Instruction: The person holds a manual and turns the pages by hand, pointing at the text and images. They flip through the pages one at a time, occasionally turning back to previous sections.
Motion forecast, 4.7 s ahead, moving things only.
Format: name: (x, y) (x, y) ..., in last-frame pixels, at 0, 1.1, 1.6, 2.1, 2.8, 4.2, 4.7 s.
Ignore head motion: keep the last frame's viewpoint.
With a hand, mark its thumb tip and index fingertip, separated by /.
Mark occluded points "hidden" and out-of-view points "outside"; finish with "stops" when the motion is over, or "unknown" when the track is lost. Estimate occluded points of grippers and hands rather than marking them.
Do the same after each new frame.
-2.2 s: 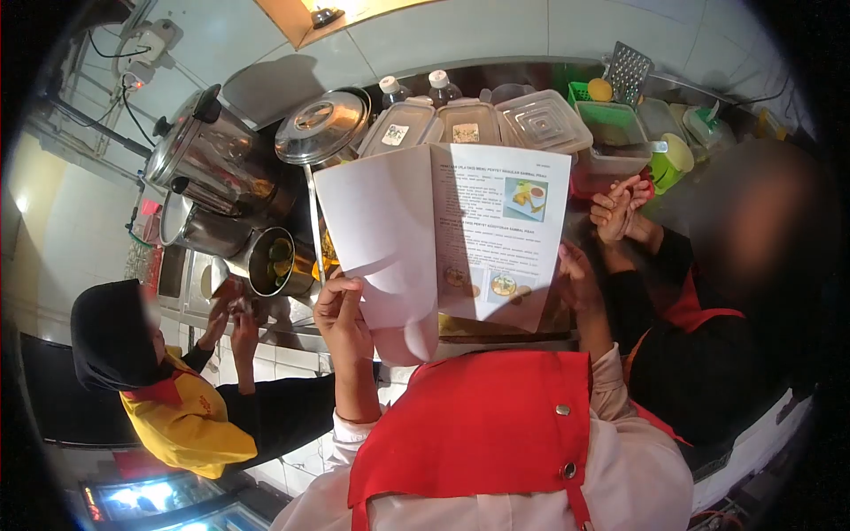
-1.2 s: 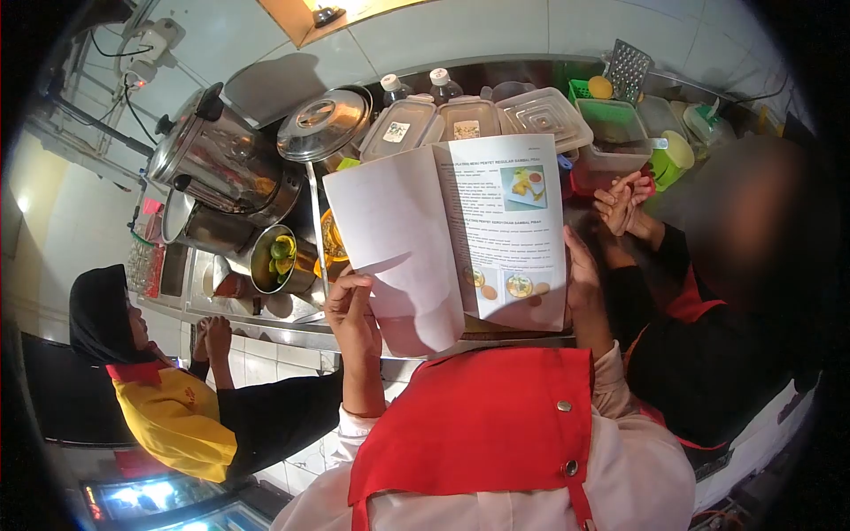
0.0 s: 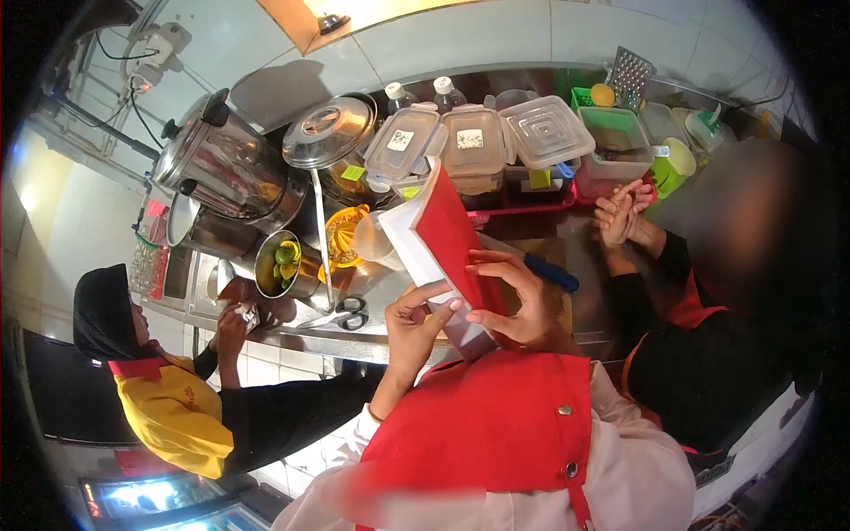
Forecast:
red-covered paper manual: (444, 255) (445, 253) (448, 248) (452, 243) (451, 239) (457, 234) (457, 233)
left hand: (458, 305)/(452, 285) (339, 280)/(346, 279) (341, 279)/(350, 284) (349, 280)/(351, 283) (349, 280)/(349, 279) (372, 283)/(384, 269) (386, 279)/(382, 263)
right hand: (473, 316)/(475, 272) (546, 242)/(562, 211) (554, 239)/(563, 216) (571, 239)/(576, 211) (559, 239)/(554, 247) (571, 241)/(550, 249) (581, 237)/(552, 240)

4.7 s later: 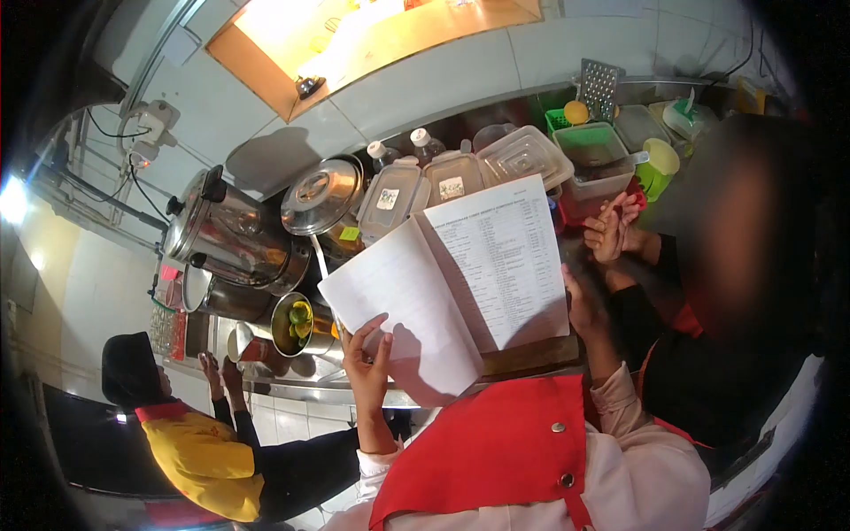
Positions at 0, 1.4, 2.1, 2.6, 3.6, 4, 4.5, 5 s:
right hand: (570, 265)/(545, 272) (564, 267)/(545, 274) (562, 269)/(543, 276) (554, 284)/(543, 289) (568, 265)/(545, 274) (562, 270)/(543, 278) (569, 265)/(545, 273) (570, 263)/(545, 273)

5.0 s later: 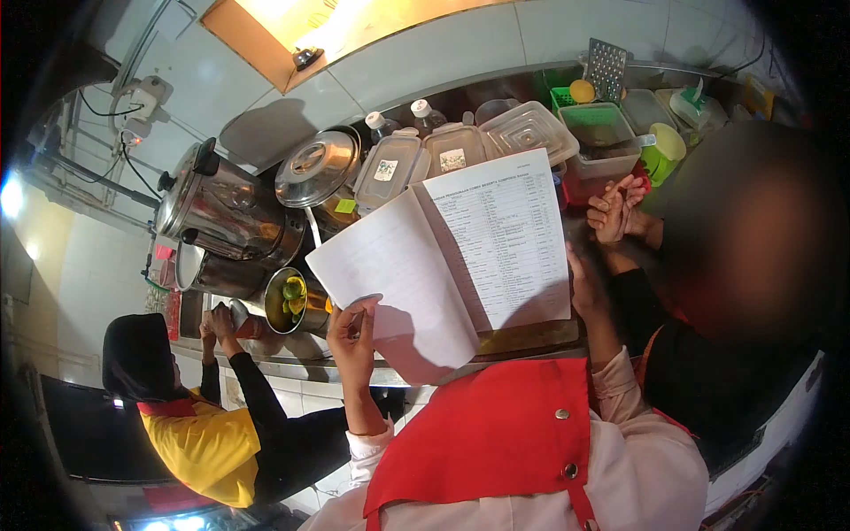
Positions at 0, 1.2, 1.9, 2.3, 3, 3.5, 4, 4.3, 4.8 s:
left hand: (371, 309)/(375, 301) (370, 310)/(375, 303) (371, 318)/(377, 306) (369, 322)/(379, 305) (370, 318)/(379, 304) (370, 315)/(378, 304) (372, 320)/(379, 308) (372, 321)/(380, 309) (383, 319)/(392, 306)
right hand: (573, 242)/(547, 251) (569, 255)/(549, 254) (569, 256)/(549, 252) (574, 248)/(550, 247) (570, 253)/(552, 250) (569, 254)/(550, 256) (565, 258)/(548, 262) (564, 261)/(551, 265) (558, 268)/(546, 266)

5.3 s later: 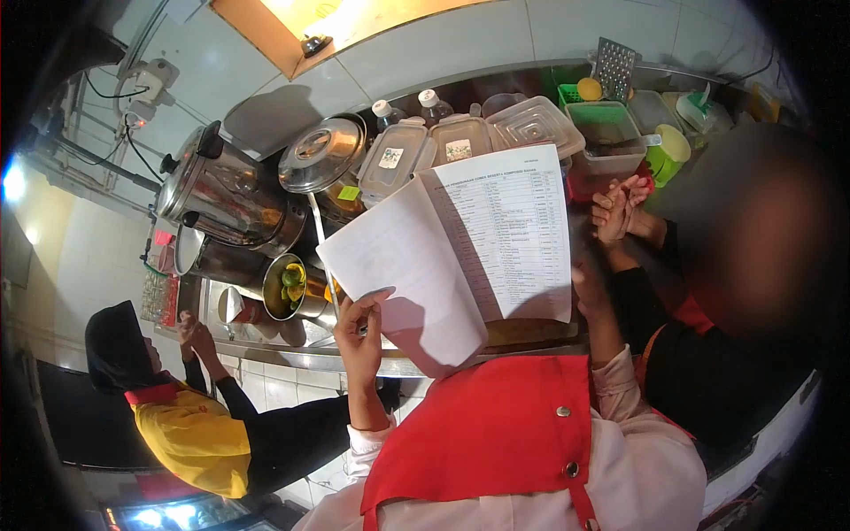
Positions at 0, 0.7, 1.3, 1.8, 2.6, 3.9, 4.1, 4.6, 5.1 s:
left hand: (378, 306)/(386, 293) (388, 306)/(396, 294) (393, 307)/(403, 297) (414, 309)/(417, 297) (360, 298)/(366, 298) (345, 305)/(347, 302) (345, 305)/(347, 302) (348, 305)/(344, 301) (405, 311)/(408, 297)
right hand: (563, 258)/(550, 259) (560, 262)/(547, 263) (561, 262)/(549, 261) (536, 302)/(532, 288) (562, 246)/(570, 208) (561, 259)/(541, 250) (567, 255)/(545, 246) (568, 249)/(550, 245) (529, 265)/(501, 265)

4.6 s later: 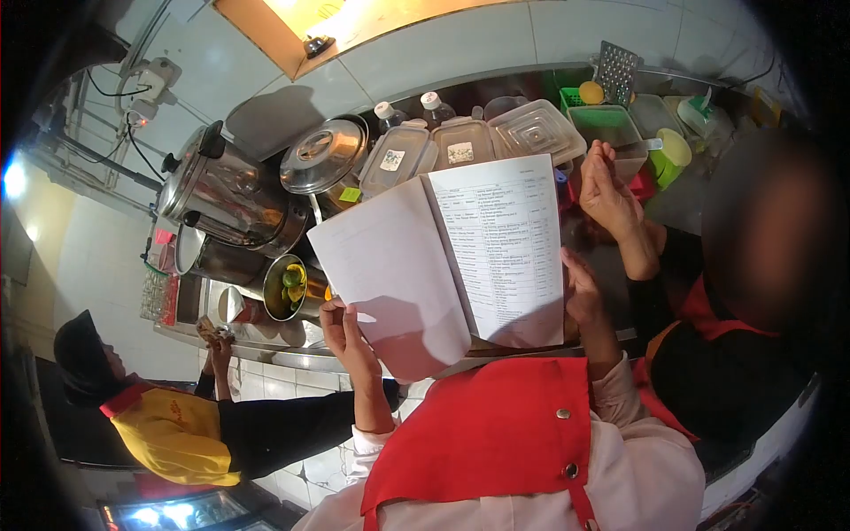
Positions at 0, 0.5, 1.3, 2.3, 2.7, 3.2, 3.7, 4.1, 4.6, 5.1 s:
red-covered paper manual: (446, 260) (450, 271) (433, 272) (442, 264) (439, 257) (436, 254) (436, 254) (437, 253) stops
left hand: (349, 307)/(345, 303) (405, 313)/(409, 299) (448, 324)/(442, 318) (366, 311)/(371, 311) (343, 313)/(350, 313) (342, 322)/(347, 322) (342, 320)/(349, 319) (345, 313)/(348, 314) (368, 307)/(351, 306) (394, 309)/(330, 283)
right hand: (568, 252)/(551, 249) (530, 269)/(501, 268) (473, 336)/(462, 293) (540, 270)/(538, 251) (550, 250)/(568, 217) (536, 263)/(555, 223) (536, 263)/(558, 226) (546, 260)/(558, 229) (496, 290)/(502, 253) (463, 327)/(452, 293)

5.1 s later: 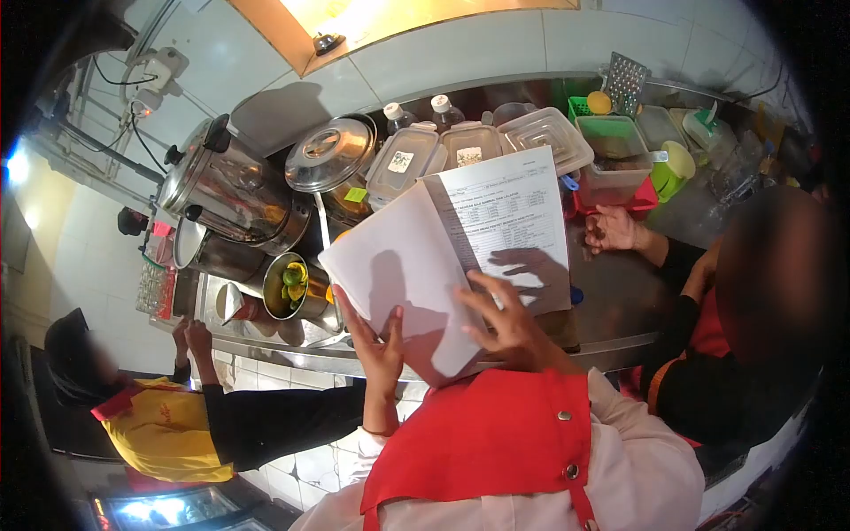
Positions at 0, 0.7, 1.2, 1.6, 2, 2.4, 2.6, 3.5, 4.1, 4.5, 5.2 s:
left hand: (400, 313)/(337, 284) (368, 304)/(362, 280) unknown
right hand: (469, 332)/(460, 297) (525, 198)/(546, 140) (532, 192)/(523, 143) (537, 190)/(523, 151) (551, 191)/(553, 168) (551, 242)/(553, 236) (556, 248)/(559, 252) (558, 256)/(554, 257) (553, 260)/(545, 255) (555, 258)/(546, 256) (569, 244)/(553, 252)

